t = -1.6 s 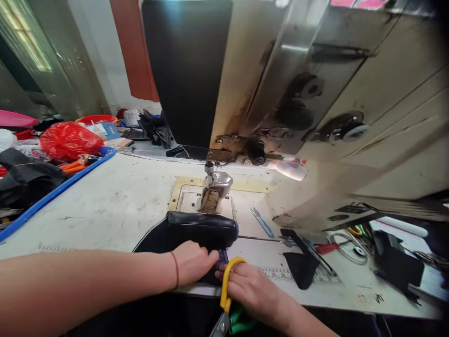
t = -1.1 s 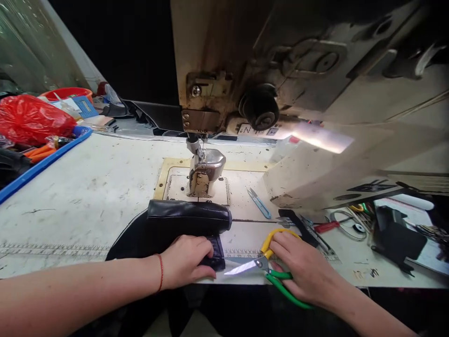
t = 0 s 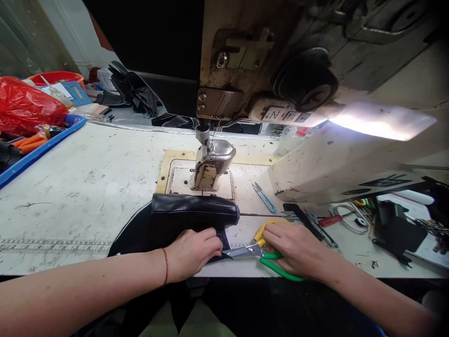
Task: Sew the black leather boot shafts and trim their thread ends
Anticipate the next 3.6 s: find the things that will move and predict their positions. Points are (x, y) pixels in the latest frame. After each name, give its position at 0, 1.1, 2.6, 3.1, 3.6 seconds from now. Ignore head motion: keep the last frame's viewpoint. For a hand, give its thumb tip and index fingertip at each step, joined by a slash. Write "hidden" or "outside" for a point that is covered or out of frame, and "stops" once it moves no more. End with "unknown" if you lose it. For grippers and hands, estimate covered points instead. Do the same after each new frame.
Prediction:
green and yellow scissors: (258, 250) (226, 252) hidden hidden (177, 281)
black leather boot upper: (175, 221) (163, 215) hidden (161, 217) (161, 215)
left hand: (218, 250)/(216, 253) (219, 232)/(214, 238) unknown
right hand: (267, 245)/(269, 248) (232, 249)/(233, 240) unknown

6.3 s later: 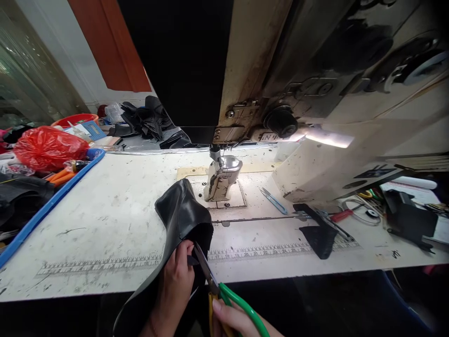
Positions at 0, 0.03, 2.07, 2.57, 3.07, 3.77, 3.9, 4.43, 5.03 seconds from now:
green and yellow scissors: (213, 286) (214, 285) (257, 201) (257, 201) (257, 201) (257, 201) (257, 201) (257, 201) hidden
black leather boot upper: (180, 227) (180, 227) hidden hidden (153, 211) (157, 214) (158, 213) (158, 213) (151, 217)
white and orange marking pen: hidden hidden hidden hidden (309, 249) (164, 250) (165, 257) (164, 261) (165, 249)
right hand: (210, 294)/outside (210, 292)/outside (407, 221)/(400, 223) (396, 219)/(395, 226) (321, 221)/(291, 233) (153, 257)/(161, 260) (159, 258)/(161, 264) (161, 258)/(161, 266) (167, 257)/(156, 258)

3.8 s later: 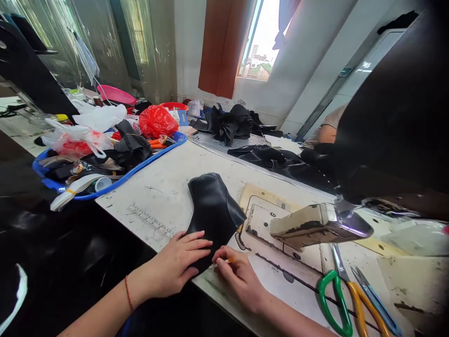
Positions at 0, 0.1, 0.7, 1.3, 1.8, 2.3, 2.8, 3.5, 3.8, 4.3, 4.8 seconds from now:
black leather boot upper: (213, 215) (214, 215) (214, 215) (217, 219) (199, 208) stops
white and orange marking pen: (224, 262) (223, 269) (220, 273) (229, 264) (78, 309) (51, 311) (46, 322) (113, 330) (108, 324) (110, 335) (108, 331)
left hand: (192, 268)/(216, 257) (193, 270)/(214, 257) (195, 269)/(213, 257) (170, 285)/(177, 266) (23, 330)/(46, 313) (25, 334)/outside (20, 336)/outside outside outside outside outside
right hand: (214, 261)/(217, 269) (217, 267)/(217, 274) (217, 266)/(217, 276) (227, 272)/(219, 266) (54, 318)/(45, 330) (38, 321)/(27, 334) (42, 323)/outside (107, 329)/outside (104, 326)/(95, 336) (103, 335)/outside (101, 333)/outside

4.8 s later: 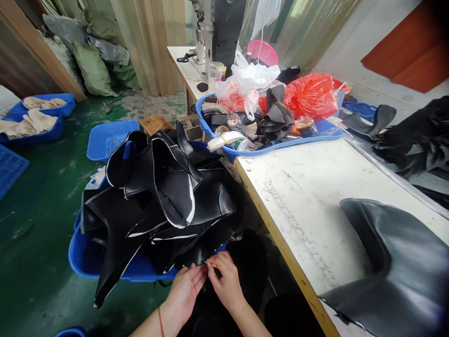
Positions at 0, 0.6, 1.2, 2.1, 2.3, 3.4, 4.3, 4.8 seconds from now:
white and orange marking pen: (217, 268) (247, 239) (241, 240) (137, 294) (114, 261) (100, 288) (143, 169) (144, 169)
left hand: (198, 264)/(196, 265) (221, 237)/(225, 239) (217, 237)/(222, 238) (119, 273)/(129, 266) (103, 272)/(107, 266) (113, 273)/(129, 269) (130, 221)/(142, 204) (132, 219)/(145, 203)
right hand: (212, 264)/(207, 268) (237, 236)/(233, 237) (233, 236)/(229, 239) (132, 285)/(114, 291) (103, 268)/(96, 274) (90, 268)/(66, 278) (130, 180)/(140, 189) (133, 180)/(142, 189)

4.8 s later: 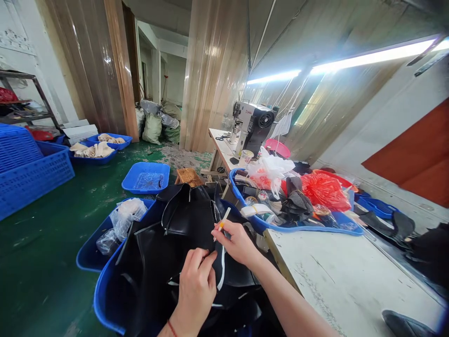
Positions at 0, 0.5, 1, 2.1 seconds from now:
white and orange marking pen: (222, 225) (221, 224) (220, 204) (187, 206)
left hand: (205, 262)/(218, 252) (204, 262)/(217, 252) (173, 218)/(168, 211) (174, 224)/(180, 222)
right hand: (213, 231)/(216, 239) (214, 229)/(216, 236) (211, 201)/(207, 204) (179, 208)/(182, 210)

